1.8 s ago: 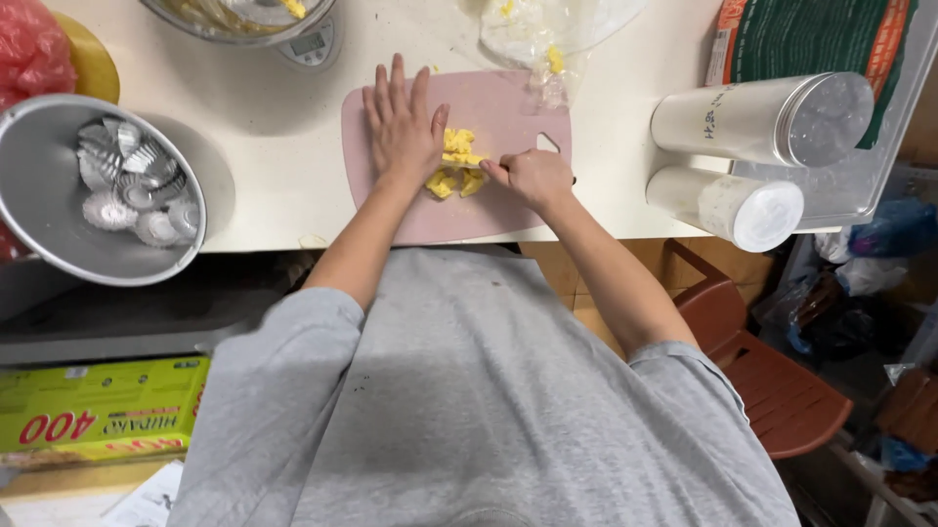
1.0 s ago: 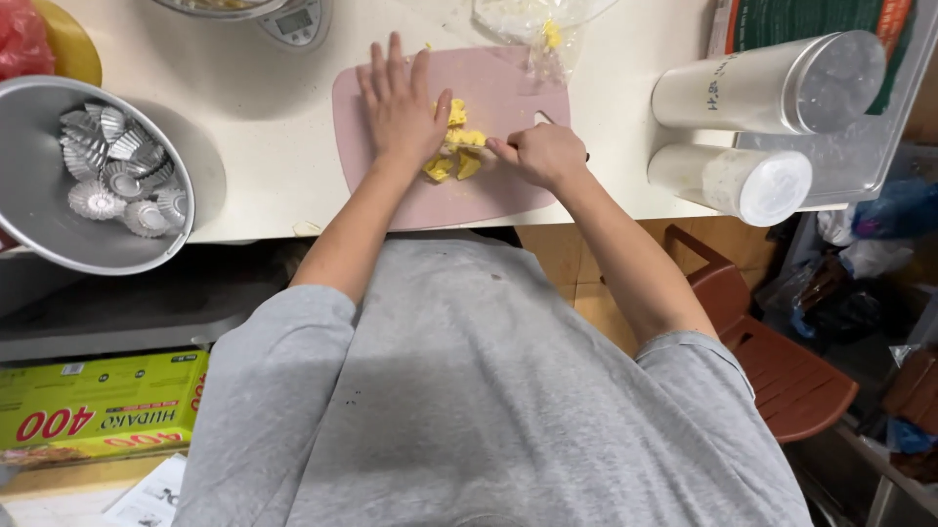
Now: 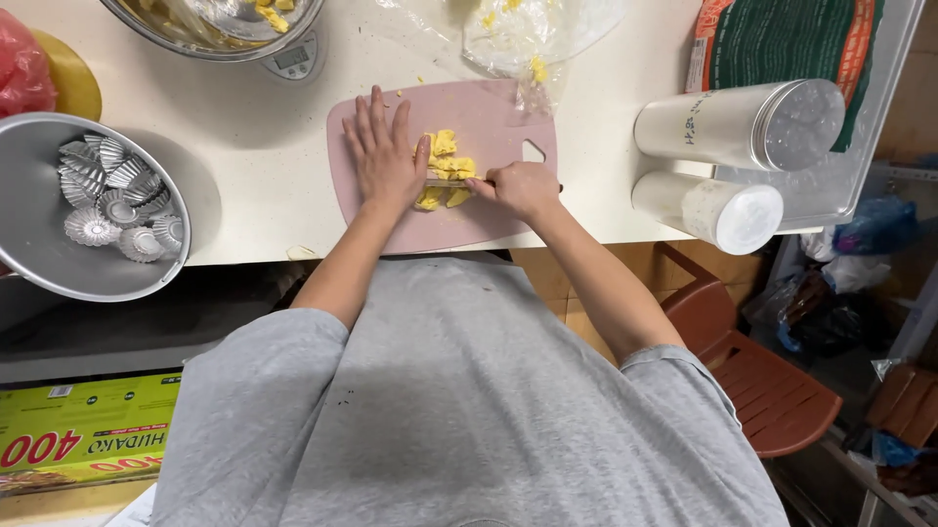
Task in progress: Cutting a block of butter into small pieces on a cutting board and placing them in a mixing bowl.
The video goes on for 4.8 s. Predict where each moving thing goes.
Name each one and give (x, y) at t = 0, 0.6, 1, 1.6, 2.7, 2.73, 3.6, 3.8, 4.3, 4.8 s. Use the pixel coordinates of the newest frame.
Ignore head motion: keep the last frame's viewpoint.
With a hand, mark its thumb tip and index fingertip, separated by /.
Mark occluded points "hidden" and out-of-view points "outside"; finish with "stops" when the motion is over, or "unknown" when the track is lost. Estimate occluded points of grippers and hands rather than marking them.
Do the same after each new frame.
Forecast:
kitchen knife with dark handle: (473, 184) (476, 192) (475, 185) (485, 167) (484, 159) (483, 158) (483, 145) (489, 151) (489, 159) (487, 189)
left hand: (426, 141)/(402, 101) (432, 152)/(407, 112) (427, 143)/(400, 101) (441, 126)/(412, 84) (446, 121)/(420, 76) (445, 120)/(420, 74) (441, 116)/(416, 71) (439, 115)/(412, 70) (429, 118)/(406, 77) (422, 163)/(414, 142)
right hand: (469, 184)/(495, 194) (472, 193)/(498, 199) (469, 190)/(493, 192) (481, 163)/(509, 174) (480, 160)/(506, 166) (479, 160)/(505, 165) (480, 147)/(508, 153) (481, 152)/(514, 161) (485, 164)/(516, 174) (513, 206)/(502, 241)

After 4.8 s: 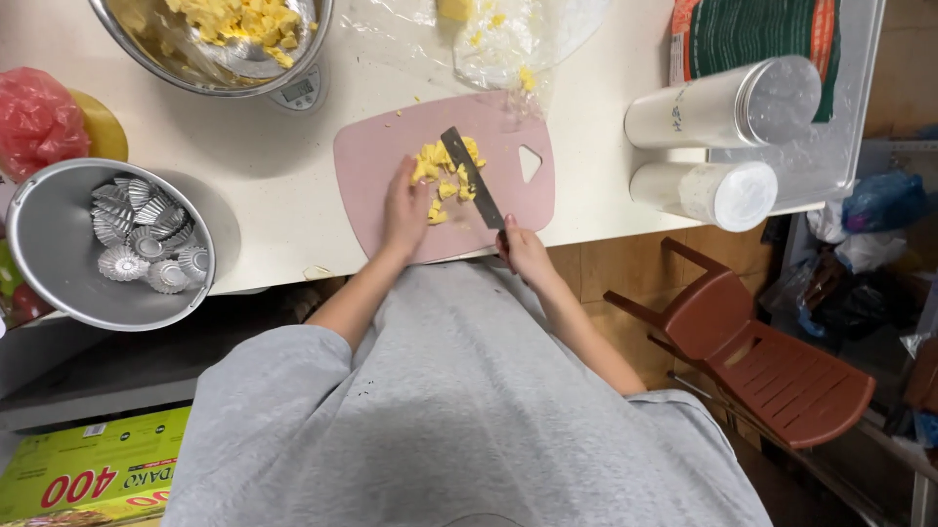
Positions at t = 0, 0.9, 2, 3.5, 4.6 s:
kitchen knife with dark handle: (485, 201) (496, 196) (466, 232) (467, 225) (490, 213)
pile of chopped yellow butter: (446, 171) (456, 186) (465, 181) stops
left hand: (421, 180)/(412, 160) (453, 192)/(444, 162) (476, 145)/(464, 107) (464, 138)/(448, 100) (444, 166)/(428, 132)
right hand: (511, 216)/(502, 250) (515, 210)/(510, 244) (475, 236)/(479, 252) (479, 230)/(486, 248) (484, 222)/(511, 220)

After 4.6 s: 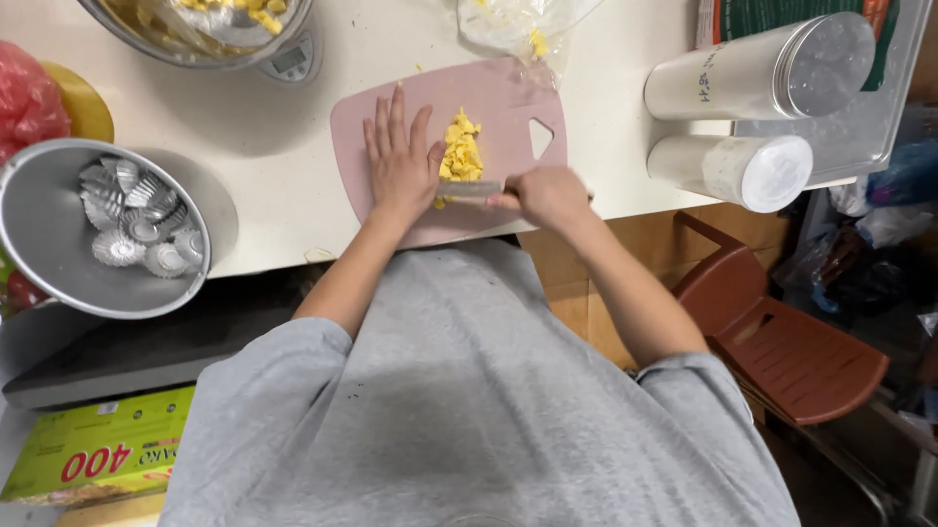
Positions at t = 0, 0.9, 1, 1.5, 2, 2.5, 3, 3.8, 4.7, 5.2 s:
kitchen knife with dark handle: (492, 190) (492, 166) (492, 170) (496, 166) (494, 168) (493, 166) (495, 165) (499, 169) (494, 168) (501, 196)
left hand: (442, 141)/(424, 104) (436, 136)/(409, 104) (436, 135)/(408, 105) (433, 131)/(405, 96) (432, 133)/(406, 100) (433, 131)/(407, 97) (436, 138)/(409, 104) (438, 140)/(413, 108) (437, 140)/(412, 109) (449, 173)/(425, 145)
right hand: (486, 201)/(514, 197) (489, 159)/(519, 173) (487, 158)/(518, 171) (491, 153)/(521, 165) (487, 151)/(510, 163) (492, 152)/(519, 166) (494, 157)/(519, 170) (496, 160)/(523, 170) (492, 159)/(520, 171) (493, 191)/(520, 197)

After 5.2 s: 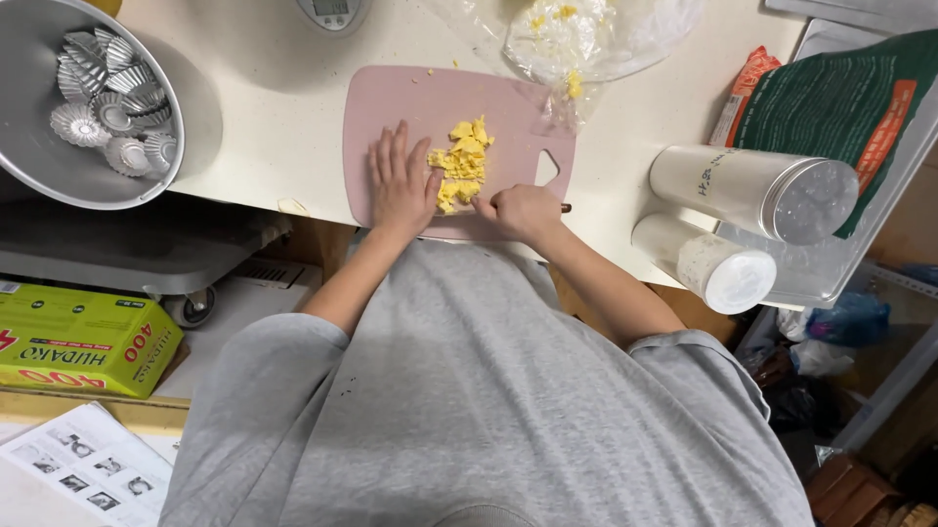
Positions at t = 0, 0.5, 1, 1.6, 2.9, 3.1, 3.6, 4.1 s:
kitchen knife with dark handle: (481, 208) (500, 170) (503, 147) (494, 174) (491, 182) (496, 184) (497, 176) (490, 172)
left hand: (439, 169)/(424, 134) (461, 101)/(455, 66) (470, 83)/(465, 42) (457, 122)/(448, 84) (452, 131)/(442, 92) (451, 125)/(441, 86) (454, 124)/(442, 87) (452, 109)/(437, 70)
right hand: (475, 200)/(499, 216) (500, 163)/(524, 185) (496, 143)/(520, 161) (487, 174)/(515, 189) (484, 181)/(515, 196) (486, 178)/(517, 191) (488, 177)/(517, 191) (483, 163)/(511, 178)

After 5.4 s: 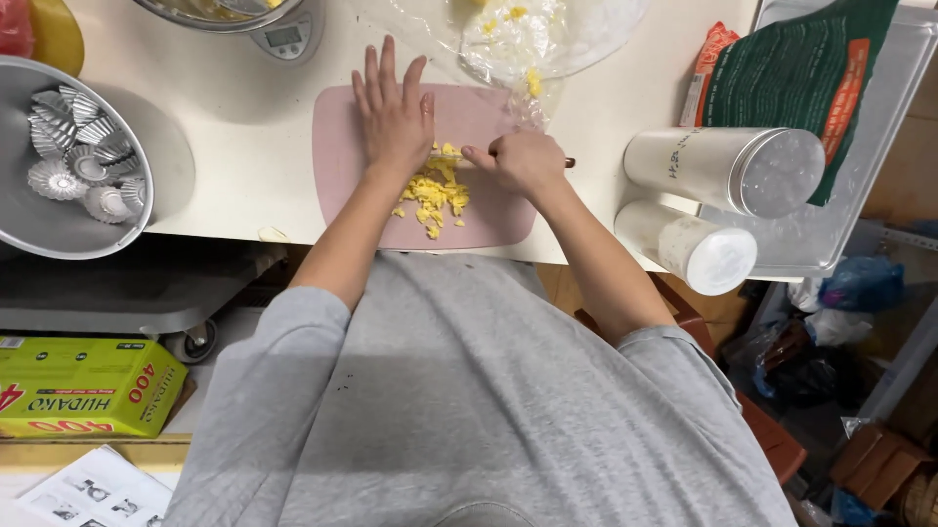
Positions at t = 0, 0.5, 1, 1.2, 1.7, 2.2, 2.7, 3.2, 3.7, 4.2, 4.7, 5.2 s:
kitchen knife with dark handle: (476, 162) (471, 175) (472, 163) (475, 171) (475, 172) (473, 174) (461, 190) (465, 207) (462, 214) (461, 204) (465, 204) (470, 206)
left hand: (432, 101)/(423, 63) (424, 113)/(411, 74) (420, 107)/(409, 71) (423, 112)/(407, 73) (422, 111)/(406, 70) (424, 119)/(407, 77) (415, 141)/(399, 104) (417, 153)/(401, 117) (420, 159)/(401, 123) (420, 158)/(403, 121) (423, 145)/(407, 107) (430, 144)/(412, 105)
right hand: (466, 157)/(498, 174) (462, 167)/(494, 182) (463, 161)/(492, 174) (465, 165)/(494, 176) (462, 161)/(492, 173) (461, 167)/(492, 177) (456, 190)/(486, 200) (455, 201)/(485, 211) (452, 207)/(480, 218) (451, 206)/(480, 216) (456, 194)/(487, 209) (459, 196)/(488, 212)

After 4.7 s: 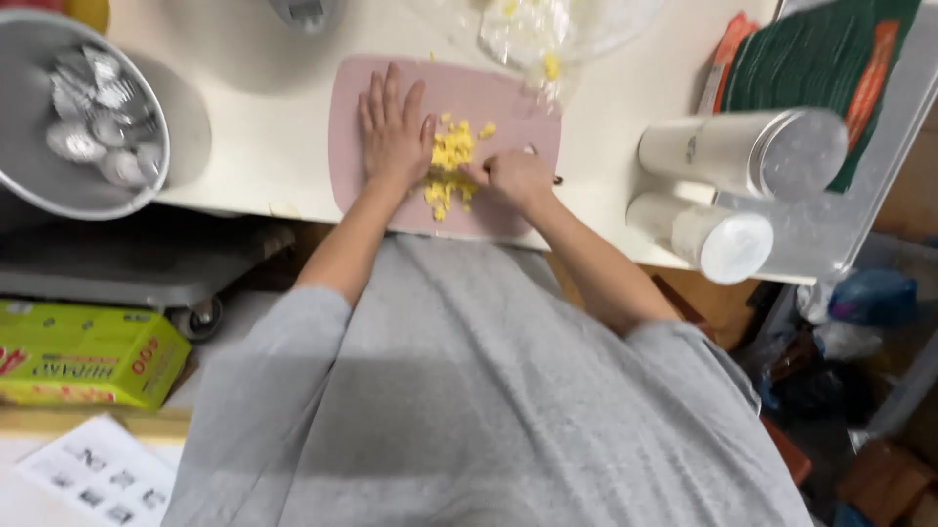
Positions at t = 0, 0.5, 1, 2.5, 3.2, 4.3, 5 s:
kitchen knife with dark handle: (472, 176) (477, 178) (479, 186) (485, 185) (460, 192) (427, 190) (436, 187)
left hand: (432, 114)/(417, 74) (438, 113)/(421, 73) (444, 135)/(431, 97) (455, 128)/(445, 87) (444, 105)/(448, 75) (475, 117)/(492, 84) (483, 115)/(501, 77)
right hand: (464, 165)/(493, 182) (466, 166)/(494, 185) (470, 179)/(496, 192) (479, 177)/(506, 195) (471, 192)/(482, 221) (432, 199)/(432, 220) (440, 193)/(438, 214)

